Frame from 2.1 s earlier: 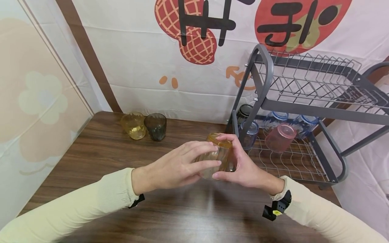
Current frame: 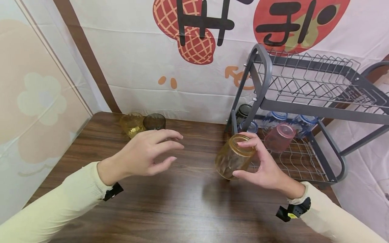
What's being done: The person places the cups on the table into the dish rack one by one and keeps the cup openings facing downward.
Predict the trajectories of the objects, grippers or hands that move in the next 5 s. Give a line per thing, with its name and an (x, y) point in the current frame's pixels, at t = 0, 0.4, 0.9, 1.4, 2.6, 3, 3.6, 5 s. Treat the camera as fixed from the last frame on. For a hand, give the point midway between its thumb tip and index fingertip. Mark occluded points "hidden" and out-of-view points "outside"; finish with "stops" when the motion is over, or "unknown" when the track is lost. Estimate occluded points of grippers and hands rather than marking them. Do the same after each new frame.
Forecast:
amber glass cup: (234, 156) (240, 155) (255, 151) (268, 147) (289, 133) (300, 129) (311, 129) (308, 139)
left hand: (171, 152) (157, 139) (145, 127) (133, 118) (110, 114) (114, 118) (116, 121) (120, 123)
right hand: (228, 159) (235, 156) (250, 151) (262, 146) (287, 128) (295, 123) (304, 118) (306, 132)

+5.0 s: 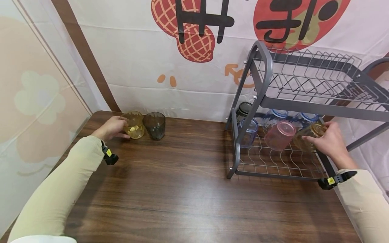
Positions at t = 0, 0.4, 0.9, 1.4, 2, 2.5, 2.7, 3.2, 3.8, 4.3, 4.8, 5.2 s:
amber glass cup: (134, 126) (134, 126) (134, 125) (134, 126) (132, 125) (119, 118) (116, 116) (111, 116) (119, 114) (132, 119) (148, 127) (161, 134)
left hand: (119, 122) (119, 123) (119, 122) (119, 122) (117, 121) (105, 115) (102, 112) (99, 112) (106, 107) (122, 107) (140, 112) (153, 120)
right hand: (307, 130) (305, 132) (304, 135) (307, 133) (307, 129) (306, 122) (302, 117) (295, 119) (285, 124) (275, 129) (262, 136) (252, 140)

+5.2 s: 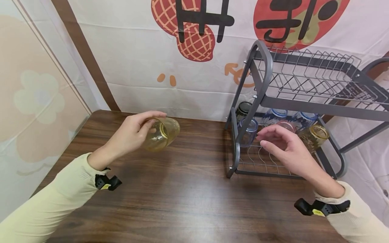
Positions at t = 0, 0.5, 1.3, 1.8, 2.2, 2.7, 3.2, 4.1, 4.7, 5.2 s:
amber glass cup: (161, 133) (175, 143) (195, 155) (202, 156) (206, 153) (208, 154) (209, 154) (217, 152) (227, 156) (239, 155)
left hand: (153, 119) (166, 127) (189, 144) (196, 148) (199, 150) (198, 156) (197, 161) (192, 160) (172, 143) (158, 128)
right hand: (252, 140) (235, 138) (206, 141) (199, 147) (199, 146) (199, 149) (200, 150) (208, 152) (219, 154) (233, 151)

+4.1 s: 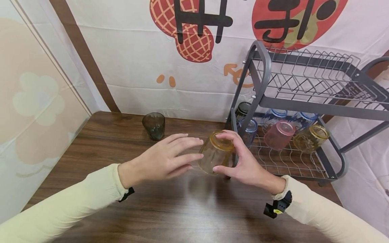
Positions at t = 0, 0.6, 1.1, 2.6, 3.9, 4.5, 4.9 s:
amber glass cup: (216, 153) (225, 156) (235, 155) (260, 147) (252, 152) stops
left hand: (191, 161) (171, 144) (157, 129) (135, 112) (144, 122) stops
right hand: (207, 153) (218, 154) (232, 151) (253, 144) (244, 148) stops

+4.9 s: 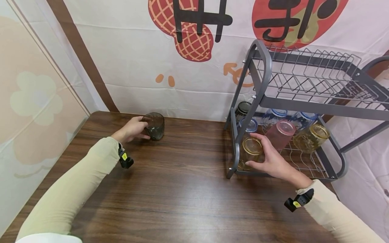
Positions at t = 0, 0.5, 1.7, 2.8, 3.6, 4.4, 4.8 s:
dark smoky glass cup: (154, 126) (154, 127) (155, 125) (173, 132) (182, 141) (195, 151) (199, 152)
left hand: (143, 123) (141, 123) (143, 120) (162, 123) (172, 129) (181, 141) (189, 146)
right hand: (241, 148) (243, 146) (253, 139) (235, 148) (218, 144) (208, 142) (202, 143)

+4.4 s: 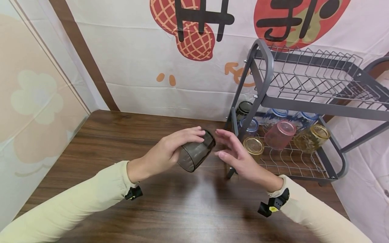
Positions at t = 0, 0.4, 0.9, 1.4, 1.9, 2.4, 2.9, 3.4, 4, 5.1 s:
dark smoky glass cup: (196, 150) (200, 152) (205, 153) (206, 153) (207, 152) (208, 155) (210, 155) (214, 153) (224, 151) (266, 143)
left hand: (182, 140) (190, 145) (193, 147) (195, 149) (195, 153) (194, 157) (197, 158) (195, 156) (197, 154) (203, 143)
right hand: (210, 142) (203, 142) (199, 146) (199, 146) (199, 145) (200, 148) (201, 149) (205, 149) (217, 147) (260, 141)

